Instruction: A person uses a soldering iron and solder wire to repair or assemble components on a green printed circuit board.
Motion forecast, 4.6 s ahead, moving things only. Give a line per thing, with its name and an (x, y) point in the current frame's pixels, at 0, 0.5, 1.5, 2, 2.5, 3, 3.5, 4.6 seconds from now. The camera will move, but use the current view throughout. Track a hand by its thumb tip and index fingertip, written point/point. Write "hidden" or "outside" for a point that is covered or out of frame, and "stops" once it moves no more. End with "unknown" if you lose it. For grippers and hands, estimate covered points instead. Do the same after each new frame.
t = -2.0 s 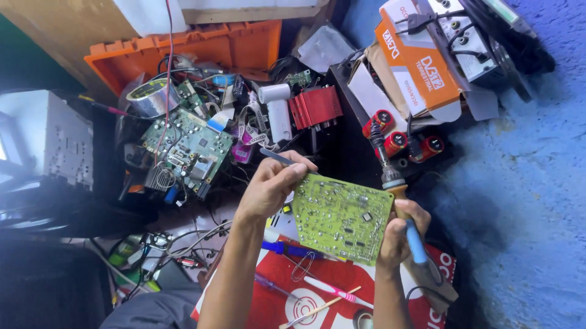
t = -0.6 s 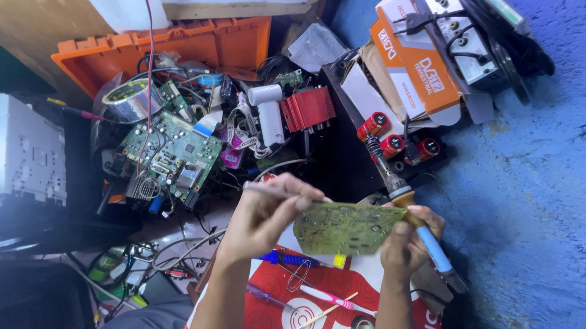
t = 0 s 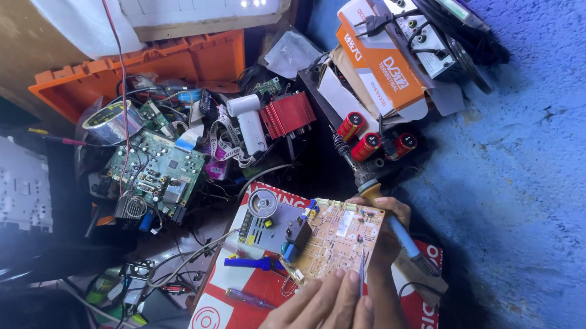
green printed circuit board: (337, 242) (341, 247) (315, 240) (324, 234) (328, 234) (343, 242) (406, 277) (430, 279)
blue and orange soldering iron: (380, 205) (380, 205) (370, 204) (391, 208) (399, 209) (415, 219) (432, 206) (417, 209)
metal tweezers: (362, 273) (373, 273) (289, 219) (246, 191) (253, 189) (266, 190) (318, 220) (335, 238)
left hand: (364, 305)/(367, 294) (382, 316)/(382, 302) (276, 247)/(297, 233) (270, 195)/(282, 193) (275, 192)/(288, 192) (287, 194)/(301, 194) (339, 223)/(353, 221) (355, 240)/(356, 271)
right hand: (377, 223)/(380, 207) (383, 223)/(381, 206) (357, 217)/(372, 209) (381, 223)/(399, 214) (388, 226)/(407, 215) (405, 240)/(423, 221) (467, 255)/(442, 211) (456, 240)/(429, 219)

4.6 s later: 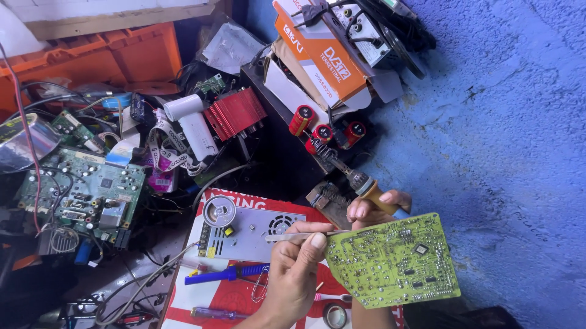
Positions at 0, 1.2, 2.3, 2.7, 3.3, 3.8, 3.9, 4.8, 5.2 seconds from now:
green printed circuit board: (394, 260) (378, 251) (359, 253) (358, 254) (339, 244) (337, 248) (337, 247) (333, 245) (332, 245)
blue and orange soldering iron: (375, 195) (369, 190) (362, 191) stops
metal tweezers: (300, 236) (291, 227) (272, 216) (271, 217) (255, 222) (252, 213) stops
left hand: (320, 235)/(325, 265) (311, 226)/(326, 223) (296, 216)/(308, 210) (296, 218)/(309, 211) (284, 220)/(297, 216) (280, 213)/(296, 213) (278, 212)/(297, 220) (279, 211)/(294, 212) (281, 209)/(294, 208)
right hand: (412, 219)/(387, 203) (396, 220)/(375, 205) (381, 227)/(364, 214) (375, 234)/(360, 222) (381, 209)/(368, 198) (381, 214)/(367, 200) (382, 213)/(367, 200) (392, 211)/(367, 200) (387, 211)/(367, 201)

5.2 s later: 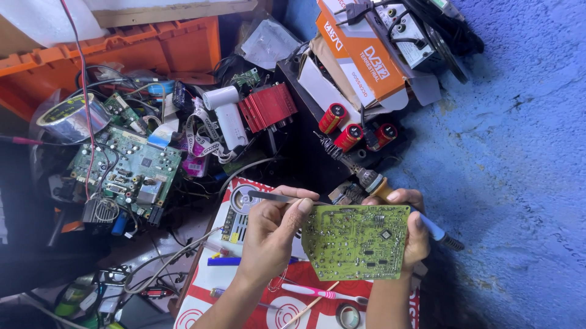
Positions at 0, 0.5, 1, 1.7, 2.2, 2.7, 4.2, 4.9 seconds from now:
green printed circuit board: (355, 241) (350, 228) (339, 227) (339, 241) (339, 242) (338, 243) (333, 236) (327, 232)
blue and orange soldering iron: (385, 192) (385, 190) (382, 190) hidden hidden (374, 191) (395, 199) (398, 194)
metal tweezers: (282, 198) (285, 225) (352, 249) (372, 274) (373, 273) (373, 272) (254, 190) (253, 188)
left hand: (308, 200)/(320, 201) (310, 225)/(323, 215) (346, 276)/(348, 265) (383, 307)/(387, 298) unknown
right hand: (415, 214)/(395, 203) (380, 217)/(391, 196) (368, 222)/(380, 198) unknown

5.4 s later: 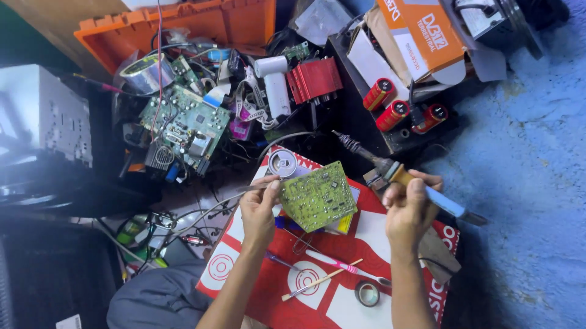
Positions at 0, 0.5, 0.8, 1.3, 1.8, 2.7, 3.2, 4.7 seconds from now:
green printed circuit board: (317, 196) (314, 196) (313, 194) (313, 203) (313, 199) (306, 198) (309, 196) (318, 209)
blue and orange soldering iron: (406, 180) (373, 178) (374, 173) (369, 180) (375, 183) (360, 176) (374, 173) (394, 178)
metal tweezers: (259, 186) (258, 189) (256, 191) (258, 201) (255, 212) (250, 215) (251, 204) (260, 206)
left hand: (277, 182)/(279, 174) (275, 183)/(276, 178) (274, 184)/(274, 179) (273, 195)/(275, 190) (270, 202)/(272, 196) (262, 205)/(261, 200) (265, 194)/(267, 188) (278, 202)/(280, 196)
right hand: (420, 179)/(414, 174) (389, 177)/(375, 172) (374, 170)/(375, 167) (375, 177)/(365, 175) (387, 182)/(375, 182) (372, 170)/(359, 171) (387, 163)/(374, 168) (405, 167)/(391, 173)

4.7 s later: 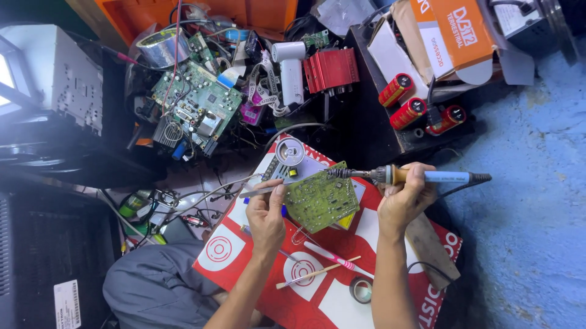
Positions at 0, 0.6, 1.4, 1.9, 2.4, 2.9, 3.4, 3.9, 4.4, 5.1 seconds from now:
green printed circuit board: (321, 199) (317, 181) (309, 182) (309, 183) (312, 185) (311, 191) (311, 198) (312, 198) (295, 193) (271, 171)
blue and orange soldering iron: (403, 175) (406, 177) (397, 182) (387, 178) (377, 174) (385, 175) (384, 172) (381, 185) (404, 193) (351, 179)
metal tweezers: (264, 190) (264, 158) (253, 167) (253, 169) (256, 168) (258, 167) (264, 167) (265, 167) (241, 161) (223, 158)
left hand: (282, 188)/(284, 182) (282, 156)/(282, 153) (269, 167)/(270, 164) (270, 168)/(271, 164) (272, 168)/(272, 164) (275, 169)/(276, 164) (280, 171)/(282, 166) (281, 171)/(282, 166) (255, 163)/(255, 157) (233, 157)/(230, 152)
right hand: (416, 165)/(401, 170) (425, 168)/(409, 169) (420, 175)/(401, 177) (404, 172)/(390, 174) (392, 168)/(381, 169) (402, 169)/(389, 171) (397, 162)/(385, 167) (396, 179)/(387, 180) (415, 196)/(416, 188) (329, 191)/(339, 188)

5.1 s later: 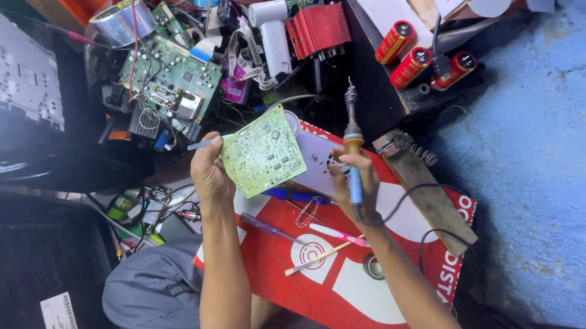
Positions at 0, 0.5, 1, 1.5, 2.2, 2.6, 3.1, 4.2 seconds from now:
green printed circuit board: (263, 152) (265, 154) (260, 154) (255, 153) (262, 156) (290, 171) (306, 174) (308, 177)
blue and orange soldering iron: (353, 149) (332, 134) (365, 115) (321, 130) (350, 136) (376, 156) (397, 140) (398, 163)
metal tweezers: (207, 143) (207, 144) (206, 146) (201, 146) (206, 144) (226, 143) (245, 147) (251, 146)
left hand: (218, 140)/(215, 136) (219, 140)/(217, 136) (220, 143)/(217, 137) (213, 142)/(211, 137) (217, 142)/(216, 136) (249, 141)/(247, 135) (268, 147)/(267, 142) (272, 150)/(273, 145)
right hand: (330, 165)/(340, 161) (295, 158)/(320, 145) (354, 129)/(346, 132) (287, 155)/(309, 145) (318, 158)/(334, 148) (356, 168)/(357, 168) (408, 146)/(405, 135) (418, 162)/(401, 157)

